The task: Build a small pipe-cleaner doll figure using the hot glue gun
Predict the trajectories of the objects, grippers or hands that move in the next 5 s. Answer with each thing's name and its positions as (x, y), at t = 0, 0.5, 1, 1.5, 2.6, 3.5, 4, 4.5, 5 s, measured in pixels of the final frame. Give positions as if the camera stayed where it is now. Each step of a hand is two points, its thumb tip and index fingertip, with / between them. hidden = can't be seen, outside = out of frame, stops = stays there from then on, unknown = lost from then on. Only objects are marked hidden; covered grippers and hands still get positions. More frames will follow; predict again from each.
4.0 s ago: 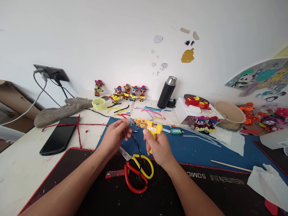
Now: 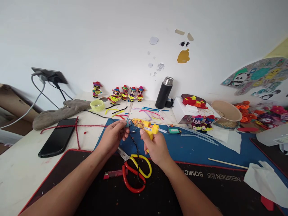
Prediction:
yellow hot glue gun: (147, 127) (152, 124) (155, 123) (152, 125) (152, 128) (155, 128) stops
small blue and red pipe-cleaner doll piece: (128, 122) (128, 123) (127, 122) (128, 122) (129, 124) (137, 132) stops
left hand: (129, 121)/(127, 126) (129, 121)/(128, 126) (129, 121)/(128, 126) (130, 121)/(128, 126) (131, 123)/(129, 127) (140, 132)/(137, 134) (141, 133)/(137, 135) stops
right hand: (139, 129)/(143, 143) (143, 125)/(143, 136) (149, 120)/(145, 130) (150, 121)/(144, 131) (152, 129)/(155, 134) (139, 136)/(139, 128) (138, 137)/(137, 131) stops

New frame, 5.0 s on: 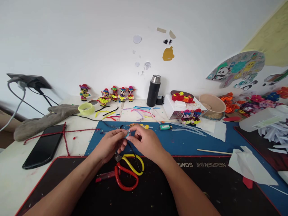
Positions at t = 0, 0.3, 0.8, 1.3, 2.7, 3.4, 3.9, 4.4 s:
left hand: (131, 132)/(128, 137) (130, 132)/(127, 137) (130, 130)/(126, 137) (129, 128)/(131, 132) (131, 136)/(131, 132) (135, 138)/(132, 134) (133, 133)/(129, 130) (132, 133)/(129, 130)
right hand: (128, 137)/(127, 132) (128, 137)/(128, 131) (127, 137)/(128, 132) (129, 135)/(129, 134) (129, 135)/(129, 133) (129, 135)/(128, 134) (134, 128)/(134, 127) (130, 133)/(130, 132)

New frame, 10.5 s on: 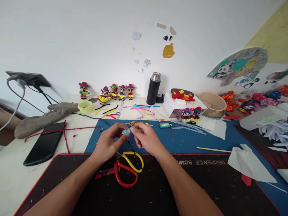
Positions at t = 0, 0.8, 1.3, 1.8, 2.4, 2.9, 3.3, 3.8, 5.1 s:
small blue and red pipe-cleaner doll piece: (126, 131) (127, 133) (127, 133) (128, 135) (129, 134) (127, 134) (131, 127) stops
left hand: (129, 134)/(127, 131) (128, 134)/(129, 133) (127, 134)/(130, 134) (128, 135)/(131, 134) (126, 135)/(128, 134) (126, 134)/(128, 133) (131, 134)/(130, 124) (128, 127)/(128, 125) (128, 127)/(127, 123)
right hand: (129, 127)/(131, 131) (130, 127)/(131, 130) (131, 125)/(132, 130) (129, 126)/(132, 132) (134, 122)/(134, 130) (128, 130)/(131, 132) (133, 125)/(135, 126) (130, 129)/(131, 127) (128, 131)/(131, 131)

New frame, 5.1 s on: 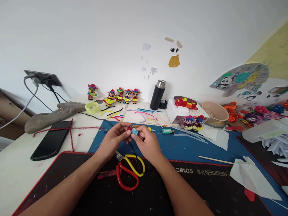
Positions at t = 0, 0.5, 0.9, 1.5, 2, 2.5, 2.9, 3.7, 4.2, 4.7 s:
small blue and red pipe-cleaner doll piece: (133, 130) (131, 131) (131, 132) (133, 135) (133, 134) (133, 136) (135, 137) (132, 133) (133, 133) (132, 136)
left hand: (133, 130)/(132, 126) (130, 129)/(131, 125) (132, 128)/(130, 127) (135, 131)/(132, 131) (138, 136)/(132, 132) (139, 139)/(133, 134) (138, 136)/(134, 133) (137, 135)/(134, 129) (137, 134)/(138, 129) (135, 132)/(135, 131)
right hand: (132, 134)/(135, 134) (134, 129)/(134, 132) (130, 134)/(134, 136) (135, 129)/(135, 133) (133, 131)/(133, 132) (132, 131)/(135, 135) (134, 129)/(136, 135) stops

